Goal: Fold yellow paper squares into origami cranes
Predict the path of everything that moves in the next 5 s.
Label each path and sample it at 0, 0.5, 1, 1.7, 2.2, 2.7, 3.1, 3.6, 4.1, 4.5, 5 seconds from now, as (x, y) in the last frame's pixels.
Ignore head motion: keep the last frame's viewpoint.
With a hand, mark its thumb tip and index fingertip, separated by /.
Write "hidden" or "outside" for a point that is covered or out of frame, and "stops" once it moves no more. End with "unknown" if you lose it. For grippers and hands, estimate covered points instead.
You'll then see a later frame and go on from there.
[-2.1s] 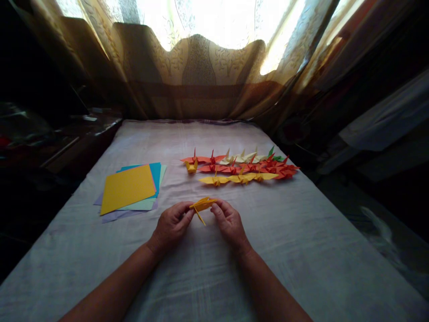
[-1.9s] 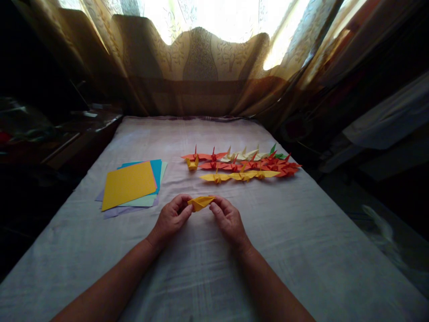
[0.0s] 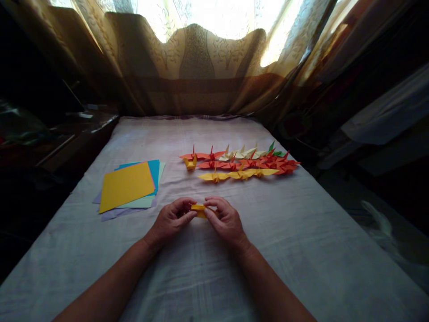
partly folded yellow paper crane: (199, 210) (199, 208) (200, 210) (200, 205) (199, 203) (199, 202) (199, 204) (198, 203) (199, 199) (195, 212) (196, 222)
left hand: (196, 212)/(195, 204) (196, 214)/(199, 203) (195, 212)/(200, 212) (194, 204)/(189, 204) (193, 203)/(188, 203) (192, 203)/(189, 203) (191, 205)/(190, 204) (189, 204)/(188, 202) (195, 203)/(187, 202) (193, 203)/(194, 201) (190, 211)/(193, 212)
right hand: (207, 209)/(203, 206) (208, 210)/(202, 211) (208, 209)/(202, 210) (213, 203)/(210, 203) (213, 205)/(210, 201) (212, 205)/(210, 205) (209, 209)/(210, 208) (208, 207)/(206, 210) (195, 219)/(191, 216) (207, 210)/(204, 199) (201, 219)/(195, 217)

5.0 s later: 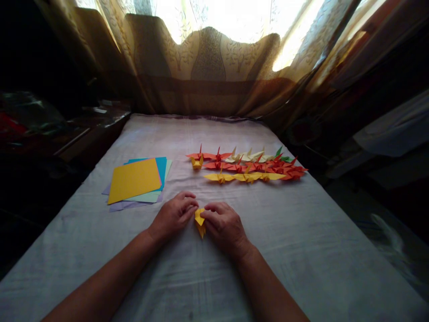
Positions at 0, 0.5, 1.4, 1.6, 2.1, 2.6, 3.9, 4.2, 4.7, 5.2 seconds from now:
left hand: (194, 209)/(197, 210) (195, 220)/(197, 221) (195, 211)/(191, 215) (194, 211)/(191, 216) (194, 212)/(191, 217) (195, 210)/(192, 208) (195, 212)/(195, 210) (195, 211)/(197, 210) (198, 206)/(196, 208) (192, 209)/(199, 204)
right hand: (205, 217)/(199, 216) (205, 219)/(200, 217) (204, 208)/(205, 211) (205, 209)/(200, 205) (204, 210)/(203, 212) (203, 209)/(204, 212) (207, 210)/(201, 210) (207, 210)/(199, 204) (208, 207)/(205, 197) (206, 209)/(208, 198)

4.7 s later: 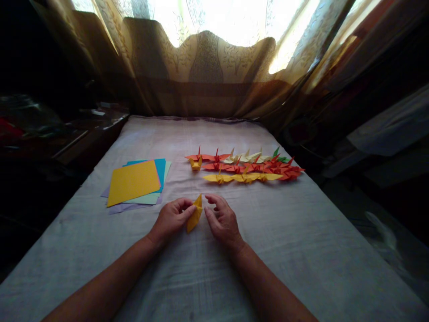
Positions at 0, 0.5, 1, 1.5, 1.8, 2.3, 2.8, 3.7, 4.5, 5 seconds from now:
partly folded yellow paper crane: (196, 214) (202, 214) (204, 214) (203, 212) (204, 210) (202, 209) (203, 210) (203, 209) (204, 209) (207, 210)
left hand: (198, 207)/(196, 209) (192, 210)/(199, 204) (197, 217)/(203, 211) (199, 220)/(204, 210) (199, 212)/(202, 212) (198, 208)/(199, 210) (199, 208)/(199, 211) (198, 209)/(202, 198) (200, 210)/(204, 199) (202, 210)/(205, 203)
right hand: (208, 208)/(205, 198) (206, 209)/(208, 198) (212, 216)/(201, 210) (208, 212)/(201, 211) (209, 207)/(205, 211) (209, 205)/(206, 209) (209, 206)/(208, 209) (210, 207)/(205, 206) (211, 205)/(208, 207) (214, 206)/(210, 207)

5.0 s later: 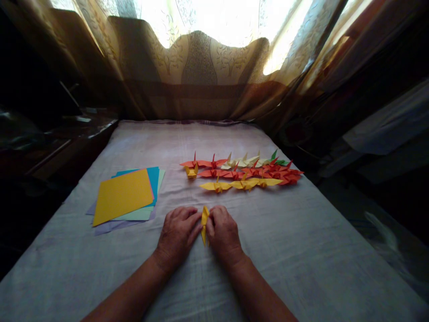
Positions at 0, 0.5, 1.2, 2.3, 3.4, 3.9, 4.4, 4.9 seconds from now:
partly folded yellow paper crane: (204, 223) (205, 225) (206, 227) (202, 221) (193, 220) (195, 219) (194, 225) (195, 227)
left hand: (200, 224)/(203, 216) (202, 226)/(207, 219) (202, 227)/(207, 221) (200, 223)/(200, 222) (192, 217)/(189, 211) (192, 230)/(195, 212) (188, 222)/(192, 220) (187, 222)/(191, 220)
right hand: (212, 218)/(208, 220) (214, 219)/(207, 217) (209, 238)/(206, 218) (210, 230)/(206, 214) (195, 221)/(195, 213) (198, 220)/(196, 223) (199, 221)/(196, 224) (199, 221)/(198, 226)

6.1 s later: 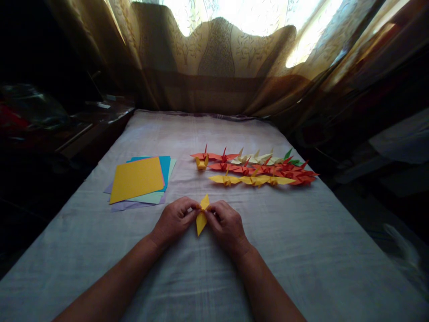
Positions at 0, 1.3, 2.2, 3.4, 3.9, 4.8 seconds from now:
left hand: (198, 210)/(200, 211) (198, 208)/(199, 201) (202, 213)/(207, 209) (202, 214)/(208, 211) (200, 213)/(205, 210) (203, 217)/(210, 211)

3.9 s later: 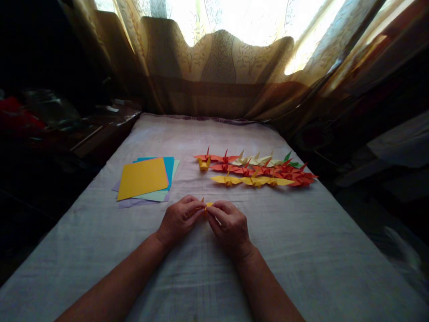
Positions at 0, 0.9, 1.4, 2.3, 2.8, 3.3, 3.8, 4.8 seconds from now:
partly folded yellow paper crane: (206, 207) (208, 208) (208, 207) (206, 208) (208, 206) (204, 213) (204, 214) (204, 216)

